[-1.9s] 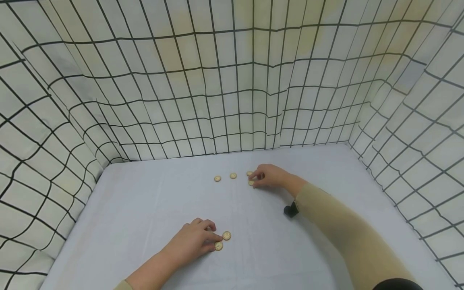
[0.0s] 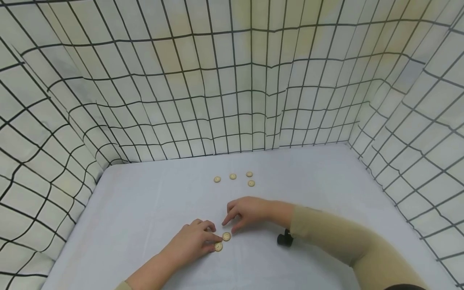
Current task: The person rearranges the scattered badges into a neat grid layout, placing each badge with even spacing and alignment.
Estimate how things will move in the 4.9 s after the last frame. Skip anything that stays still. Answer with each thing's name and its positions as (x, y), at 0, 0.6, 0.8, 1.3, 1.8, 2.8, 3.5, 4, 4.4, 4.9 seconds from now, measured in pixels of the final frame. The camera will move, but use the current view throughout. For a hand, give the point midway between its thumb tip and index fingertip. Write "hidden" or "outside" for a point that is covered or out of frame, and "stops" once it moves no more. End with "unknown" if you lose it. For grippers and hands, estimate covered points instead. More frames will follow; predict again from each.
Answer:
round wooden badge: (227, 237) (226, 237) (226, 237) (226, 236) (227, 234) (234, 211) (237, 190) (235, 187) stops
right hand: (219, 229) (217, 237) (217, 237) (217, 237) (218, 235) (225, 211) (229, 191) (226, 188) (225, 188) (227, 183)

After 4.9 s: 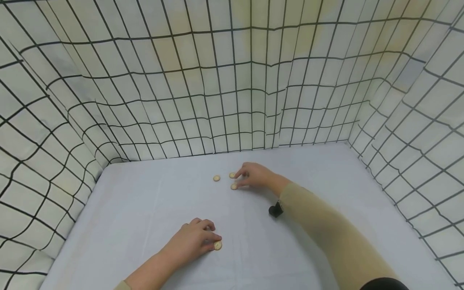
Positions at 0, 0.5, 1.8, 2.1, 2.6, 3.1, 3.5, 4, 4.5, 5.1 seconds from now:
round wooden badge: (218, 245) (218, 245) (218, 245) (218, 246) (217, 245) (217, 242) (214, 232) (211, 210) (209, 194) (213, 186)
left hand: (210, 243) (210, 243) (211, 244) (211, 244) (210, 245) (210, 241) (206, 231) (202, 210) (200, 194) (205, 186)
right hand: (226, 182) (235, 175) (240, 173) stops

